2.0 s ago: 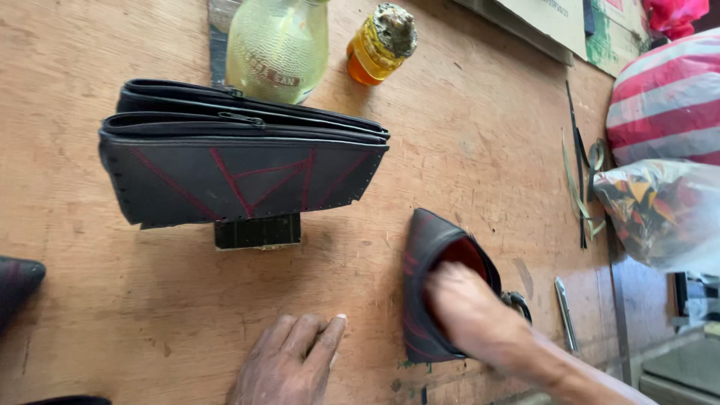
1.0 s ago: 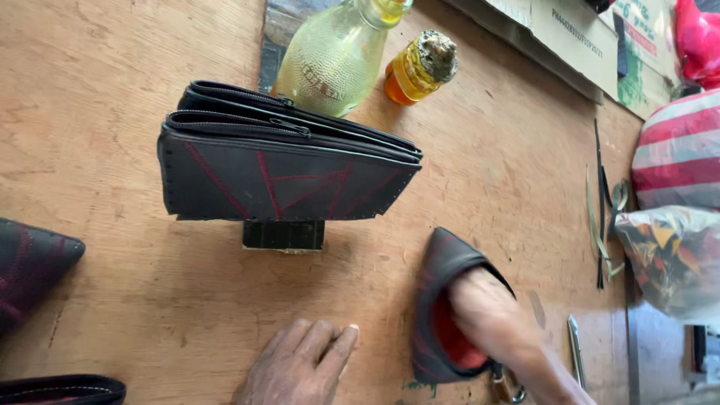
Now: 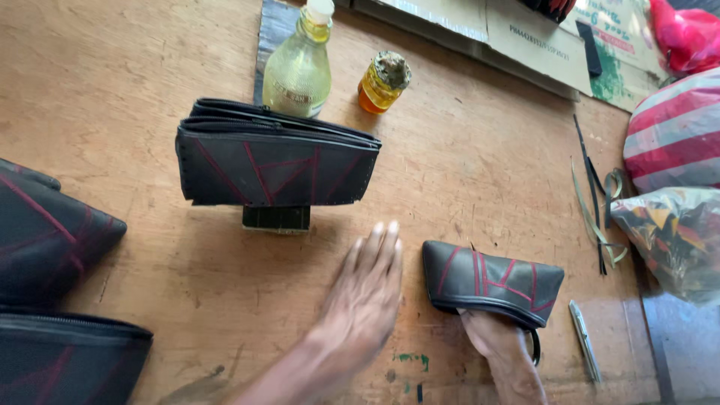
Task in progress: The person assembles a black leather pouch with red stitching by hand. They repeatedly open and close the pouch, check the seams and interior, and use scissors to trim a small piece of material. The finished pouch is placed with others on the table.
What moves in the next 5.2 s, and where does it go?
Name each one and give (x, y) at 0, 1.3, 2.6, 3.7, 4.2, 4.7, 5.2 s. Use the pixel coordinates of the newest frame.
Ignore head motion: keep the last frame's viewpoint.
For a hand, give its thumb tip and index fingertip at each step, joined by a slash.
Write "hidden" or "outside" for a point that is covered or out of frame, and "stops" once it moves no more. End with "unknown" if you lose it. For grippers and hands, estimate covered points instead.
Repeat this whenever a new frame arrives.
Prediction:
black leather pouch with red stitching: (493, 283) (514, 310) (463, 279) (421, 298) (403, 317) (364, 325) (404, 331)
left hand: (390, 291)/(399, 236) (366, 393)/(367, 382) (358, 376)/(369, 352) (408, 350)/(394, 291) (364, 362)/(368, 301) (351, 325)/(361, 285) (408, 383)/(412, 304)
right hand: (457, 292)/(471, 264) (448, 332)/(452, 303) (476, 296)/(462, 286) (423, 322)/(428, 298) (410, 351)/(407, 319) (439, 398)/(443, 285) (445, 348)/(441, 288)

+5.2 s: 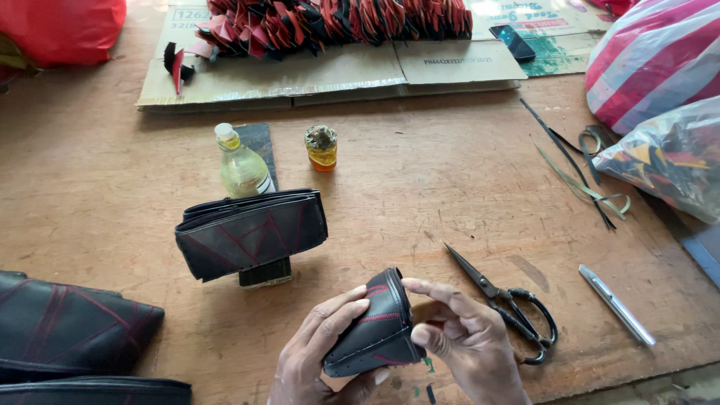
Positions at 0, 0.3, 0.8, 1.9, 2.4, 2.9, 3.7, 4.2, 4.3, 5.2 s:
black leather pouch with red stitching: (375, 326) (390, 328) (393, 320) (366, 323) (360, 327) (360, 338) (382, 315) (378, 302) (376, 308) (319, 345)
left hand: (388, 369)/(366, 299) (399, 373)/(380, 300) (394, 337)/(378, 293) (361, 362)/(344, 293) (348, 361)/(344, 301) (376, 370)/(363, 292) (382, 353)/(373, 298) (385, 312)/(377, 288) (389, 322)/(379, 282) (350, 388)/(349, 303)
right hand: (413, 330)/(408, 285) (415, 352)/(408, 299) (409, 336)/(397, 294) (382, 358)/(385, 336) (379, 356)/(381, 333) (362, 348)/(371, 355) (411, 354)/(388, 297) (398, 302)/(397, 291) (414, 319)/(396, 297) (375, 355)/(368, 348)

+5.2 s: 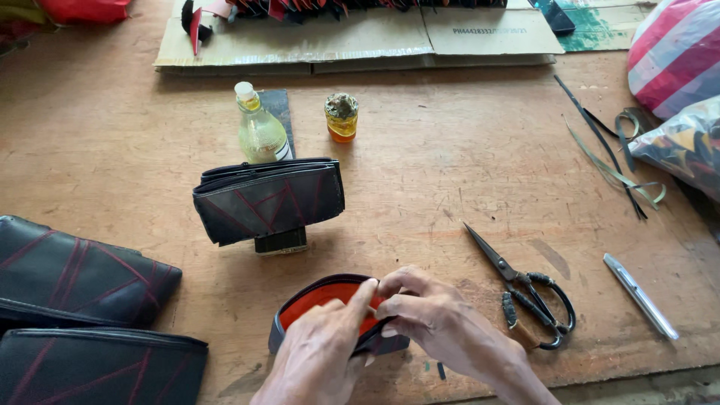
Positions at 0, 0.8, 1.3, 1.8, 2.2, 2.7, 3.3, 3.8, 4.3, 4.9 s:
black leather pouch with red stitching: (332, 315) (352, 285) (409, 274) (418, 270) (390, 295) (382, 315) (368, 300) (358, 314) (379, 322) (394, 325)
left hand: (360, 358)/(363, 276) (333, 333)/(282, 246) (397, 337)/(355, 250) (407, 338)/(385, 273) (382, 334)/(369, 265) (388, 348)/(374, 282) (380, 335)/(368, 304) (349, 343)/(302, 275) (376, 372)/(351, 283) (416, 372)/(398, 324)
right hand: (387, 328)/(381, 321) (396, 320)/(389, 305) (388, 341)/(385, 325) (453, 268)/(443, 263) (389, 335)/(402, 284) (418, 352)/(388, 288) (388, 333)/(381, 307) (388, 319)/(379, 288) (416, 374)/(388, 281) (433, 378)/(419, 319)

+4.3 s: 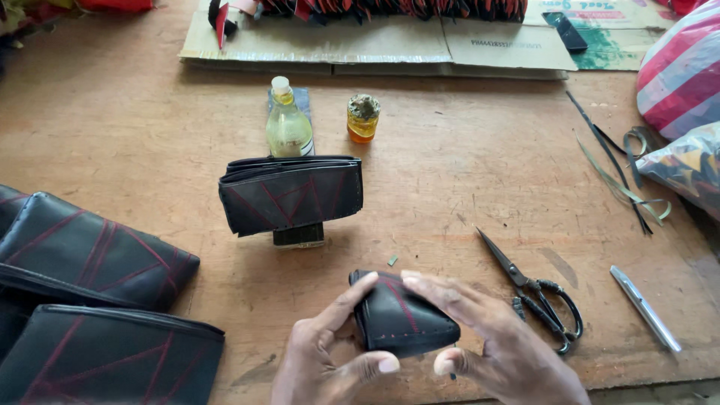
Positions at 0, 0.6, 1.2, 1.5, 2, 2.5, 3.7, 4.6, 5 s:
black leather pouch with red stitching: (399, 315) (413, 320) (398, 327) (359, 320) (355, 333) (359, 331) (393, 327) (392, 336) (397, 332)
left hand: (394, 364)/(370, 277) (434, 366)/(417, 318) (356, 336)/(370, 312) (303, 322)/(318, 293) (332, 344)/(332, 310) (342, 343)/(338, 323) (389, 323)/(381, 288) (359, 349)/(337, 340) (367, 346)/(367, 327)
right hand: (440, 364)/(408, 276) (452, 372)/(437, 315) (435, 363)/(418, 301) (390, 361)/(372, 291) (358, 348)/(356, 295) (354, 343)/(349, 314) (403, 344)/(397, 285) (399, 371)/(391, 302) (377, 350)/(375, 316)

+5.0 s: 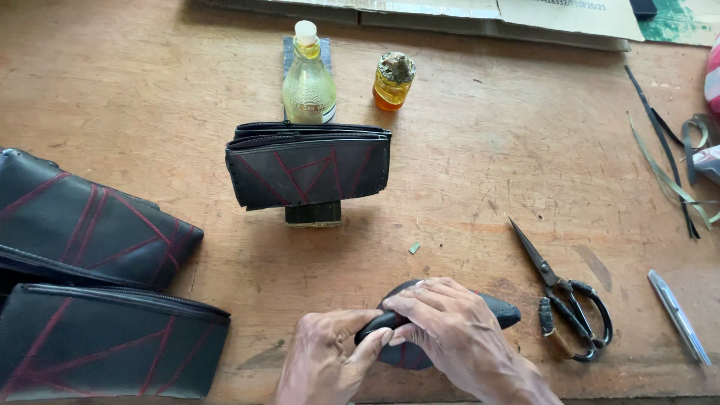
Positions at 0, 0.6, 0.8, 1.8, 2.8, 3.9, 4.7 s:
black leather pouch with red stitching: (416, 323) (434, 320) (426, 324) (431, 303) (405, 293) (422, 298) (429, 309)
left hand: (383, 336)/(383, 314) (429, 333)/(417, 296) (426, 322)/(415, 307) (410, 337)/(422, 269) (405, 270)/(399, 242) (436, 362)/(449, 263) (441, 357)/(450, 300)
right hand: (393, 340)/(392, 303) (455, 334)/(441, 286) (433, 309)/(435, 292) (516, 302)/(495, 273) (498, 297)/(485, 268) (447, 313)/(439, 305) (458, 312)/(444, 307)

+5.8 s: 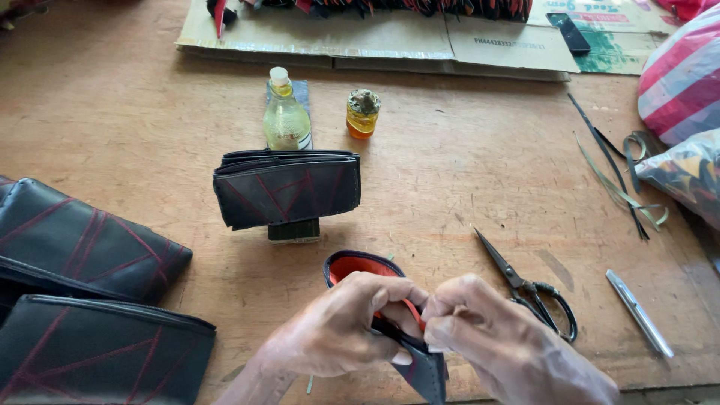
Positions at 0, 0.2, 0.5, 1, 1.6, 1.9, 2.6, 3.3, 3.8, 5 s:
black leather pouch with red stitching: (394, 317) (390, 319) (398, 306) (391, 300) (401, 267) (380, 250) (293, 317) (161, 277) stops
black leather pouch with red stitching: (103, 353) (103, 353) (103, 353) (103, 353) (103, 353) (132, 346) (206, 361) (70, 356) (65, 360) (65, 360)
black leather pouch with red stitching and notched corners: (288, 194) (288, 194) (288, 194) (288, 194) (288, 194) (288, 194) (288, 194) (288, 194) (288, 194) (291, 261)
left hand: (410, 366)/(434, 325) (419, 370)/(429, 333) (428, 346)/(436, 299) (363, 293)/(365, 269) (138, 383)/outside (186, 372)/(134, 365) outside/(215, 341) (160, 368)/outside (315, 267)/(290, 226) (309, 278)/(320, 260)
right hand: (445, 344)/(434, 337) (431, 352)/(427, 333) (416, 309)/(403, 273) (378, 337)/(390, 264) (423, 292)/(432, 246) (421, 269)/(426, 234) (317, 318)/(316, 279) (212, 318)/(197, 253) (378, 162)/(369, 151) (302, 211)/(315, 227)

